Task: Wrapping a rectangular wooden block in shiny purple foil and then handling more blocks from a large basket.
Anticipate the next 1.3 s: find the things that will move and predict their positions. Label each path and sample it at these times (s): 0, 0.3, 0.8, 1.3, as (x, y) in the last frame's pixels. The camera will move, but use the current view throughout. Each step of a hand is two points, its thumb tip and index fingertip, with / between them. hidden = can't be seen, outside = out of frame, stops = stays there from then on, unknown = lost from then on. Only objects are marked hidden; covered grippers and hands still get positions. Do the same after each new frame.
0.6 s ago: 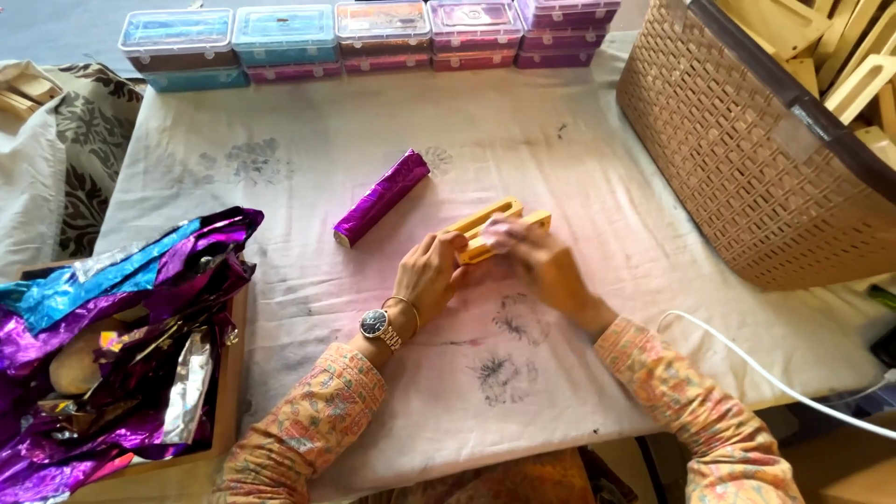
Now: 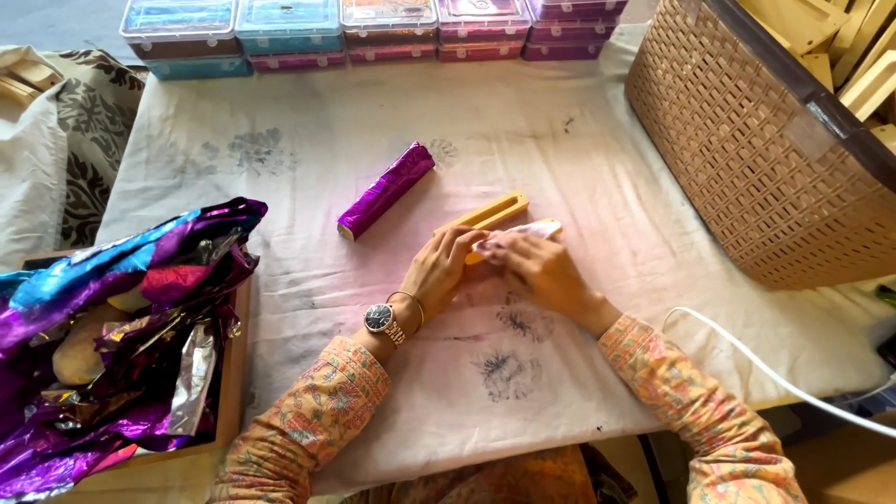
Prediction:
rectangular wooden block: (510, 242) (521, 229) (520, 228) (579, 207)
small white cloth: (524, 232) (547, 224) (562, 207) (568, 206)
left hand: (460, 258)/(477, 231) (489, 271)/(485, 241) (480, 269)/(486, 247) (447, 238)/(450, 214)
right hand: (506, 256)/(493, 244) (520, 246)/(511, 233) (532, 228)/(533, 212) (550, 232)/(538, 212)

